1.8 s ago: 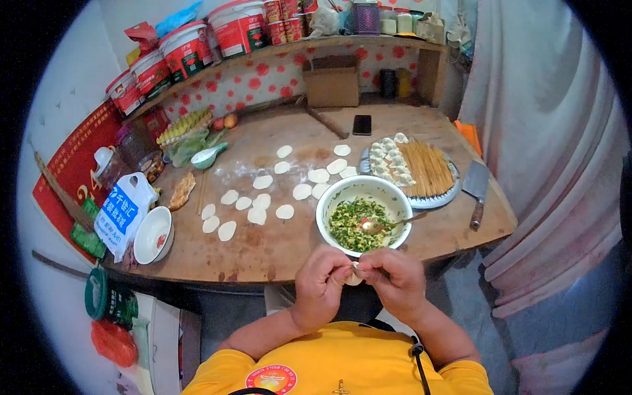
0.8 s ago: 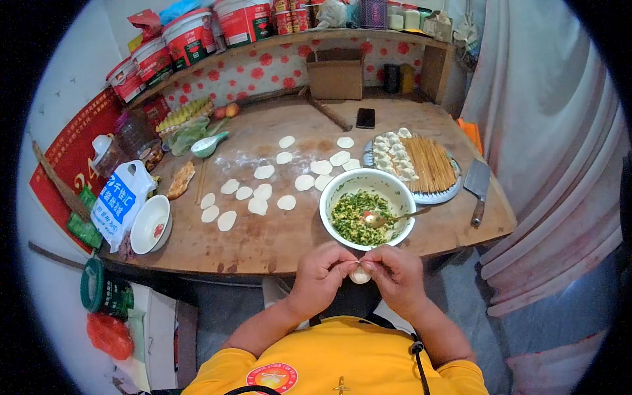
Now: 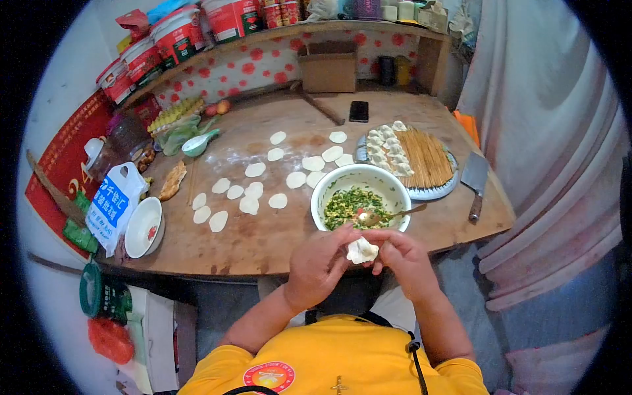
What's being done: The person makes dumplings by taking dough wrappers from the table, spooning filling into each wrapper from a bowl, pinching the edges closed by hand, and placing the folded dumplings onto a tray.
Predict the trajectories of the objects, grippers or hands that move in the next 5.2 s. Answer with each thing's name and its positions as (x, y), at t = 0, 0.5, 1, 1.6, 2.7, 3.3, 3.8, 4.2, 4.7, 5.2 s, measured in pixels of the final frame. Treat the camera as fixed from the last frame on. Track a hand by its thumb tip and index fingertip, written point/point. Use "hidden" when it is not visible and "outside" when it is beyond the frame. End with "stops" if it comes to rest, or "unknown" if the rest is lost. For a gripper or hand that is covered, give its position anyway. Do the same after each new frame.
folded dumpling: (361, 251) (426, 155) (405, 133) (398, 130) stops
round dough wrapper: (332, 153) (332, 153) (332, 153) (332, 153) (332, 153) (321, 136) (295, 177) (303, 190) (337, 189) (347, 184)
metal spoon: (387, 214) (387, 214) (387, 214) (387, 214) (370, 203) (378, 181) (368, 195) (372, 191) (390, 177) (360, 193)
left hand: (343, 255)/(351, 230) (294, 198)/(290, 183) (281, 195)/(278, 187) (284, 195)/(281, 189) (327, 147)/(325, 147) (320, 137)/(320, 139) (294, 176)/(298, 171) (304, 185)/(308, 177) (339, 195)/(340, 179) (353, 188)/(355, 170)
right hand: (377, 249)/(366, 235) (425, 158)/(426, 152) (403, 134)/(409, 130) (419, 144)/(418, 137) (383, 204)/(385, 192) (391, 179)/(390, 178) (375, 184)/(372, 187) (390, 177)/(387, 182) (410, 171)/(405, 175) (373, 209)/(368, 200)

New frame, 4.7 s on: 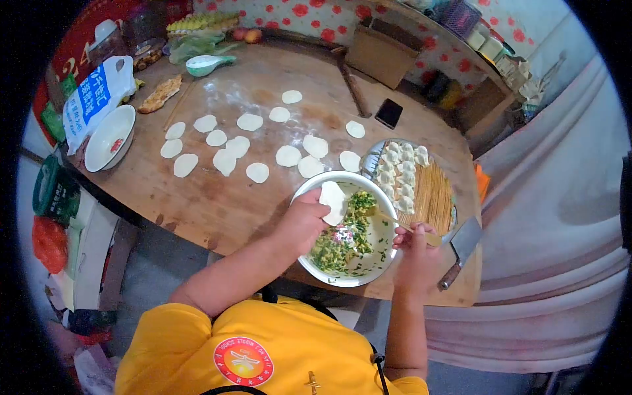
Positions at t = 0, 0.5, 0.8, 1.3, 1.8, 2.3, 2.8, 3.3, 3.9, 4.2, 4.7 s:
round dough wrapper: (332, 202) (344, 200) (345, 202) (340, 209) (337, 215) (345, 228) (342, 228) (344, 224) (341, 221) (353, 214) (348, 213)
metal spoon: (397, 222) (356, 225) (353, 223) (388, 222) (409, 239) stops
left hand: (330, 209)/(340, 190) (348, 207)/(361, 187) (343, 211)/(355, 190) (336, 219)/(348, 202) (332, 206)/(346, 204) (338, 219)/(349, 217) (336, 218)/(349, 216) (335, 214)/(348, 212) (329, 200)/(349, 202) (337, 191)/(359, 190) (338, 202)/(362, 203)
right hand: (420, 227)/(412, 227) (361, 248)/(361, 239) (348, 255)/(347, 240) (423, 233)/(416, 231) (431, 251)/(433, 248) (353, 243)/(361, 238) (354, 242)/(359, 236) (355, 232)/(360, 211) (349, 229)/(347, 213) (380, 208)/(378, 190) (358, 207)/(360, 189)

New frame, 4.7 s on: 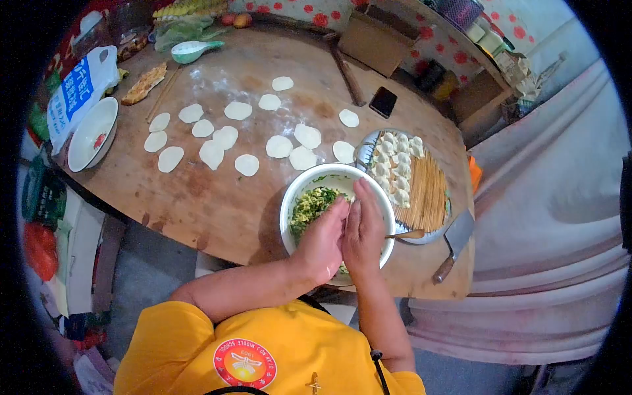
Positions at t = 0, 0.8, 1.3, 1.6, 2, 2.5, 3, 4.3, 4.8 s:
round dough wrapper: (347, 213) (340, 212) (358, 221) (363, 239) (364, 229) (358, 233) (361, 232) (391, 243) (383, 250)
left hand: (335, 199)/(360, 200) (320, 178)/(350, 185) (349, 213)/(370, 216) (365, 261)/(376, 228) (361, 238)/(370, 212) (356, 250)/(365, 218) (353, 247)/(363, 221) (385, 254)/(386, 225) (368, 264)/(385, 240)
right hand: (356, 205)/(358, 186) (344, 244)/(353, 208) (357, 243)/(362, 225) (364, 253)/(389, 221) (367, 254)/(378, 223) (374, 240)/(381, 225) (376, 245)/(384, 235) (401, 256)/(410, 249) (392, 258)/(401, 253)

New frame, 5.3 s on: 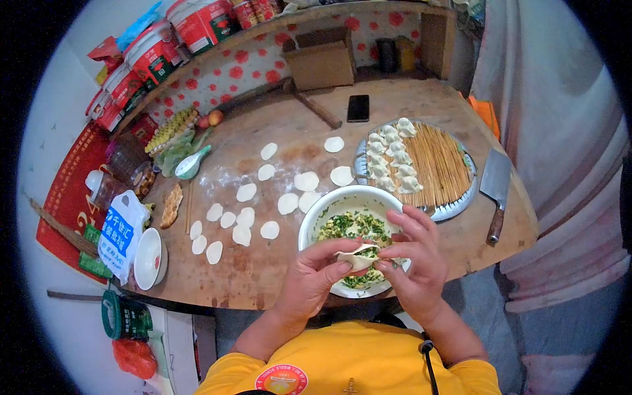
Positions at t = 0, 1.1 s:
round dough wrapper: (359, 257) (365, 269)
left hand: (349, 267)/(354, 243) (358, 277)/(364, 262)

